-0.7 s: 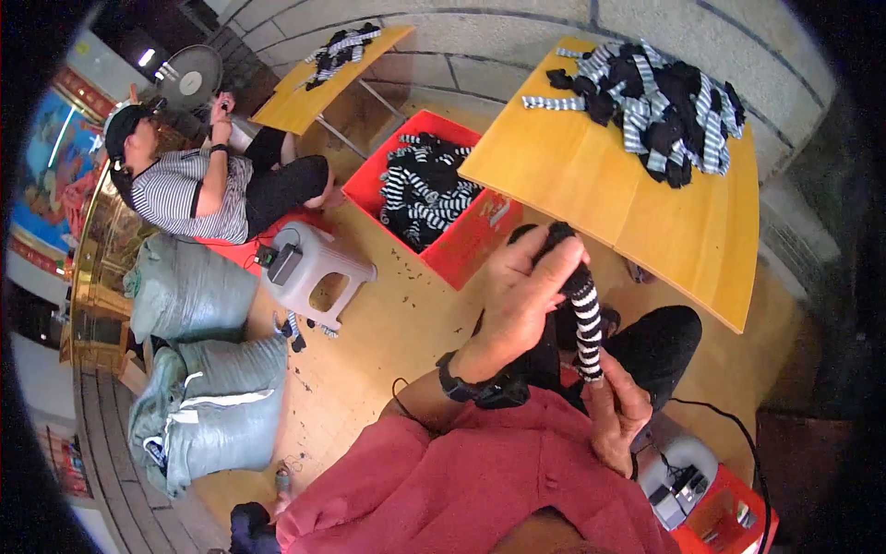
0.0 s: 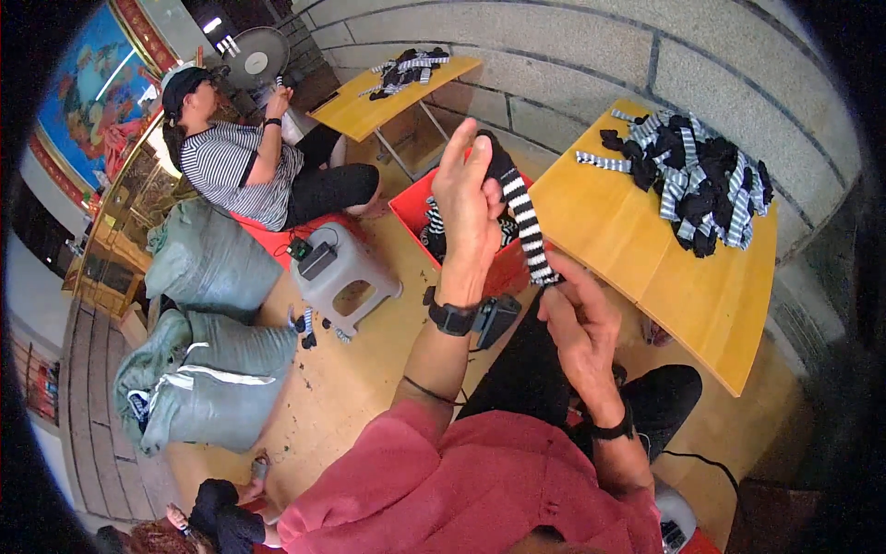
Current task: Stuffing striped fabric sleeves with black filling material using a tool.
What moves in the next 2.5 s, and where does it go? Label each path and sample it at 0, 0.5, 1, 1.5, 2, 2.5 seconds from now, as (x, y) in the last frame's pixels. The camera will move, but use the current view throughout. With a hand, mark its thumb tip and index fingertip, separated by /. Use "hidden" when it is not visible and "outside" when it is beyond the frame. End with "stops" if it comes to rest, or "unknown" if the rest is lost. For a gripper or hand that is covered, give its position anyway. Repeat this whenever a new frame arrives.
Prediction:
black and white striped fabric sleeve with black tip: (521, 205) (577, 261) (556, 223) (596, 275) (609, 296) (625, 324)
left hand: (484, 145)/(481, 130) (555, 212)/(565, 214) (528, 183)/(529, 165) (560, 217)/(558, 202) (597, 242)/(601, 242) (627, 283)/(629, 293)
right hand: (558, 299)/(555, 265) (589, 358)/(594, 322) (579, 314)/(580, 282) (608, 361)/(614, 333) (618, 385)/(623, 357) (625, 408)/(628, 378)

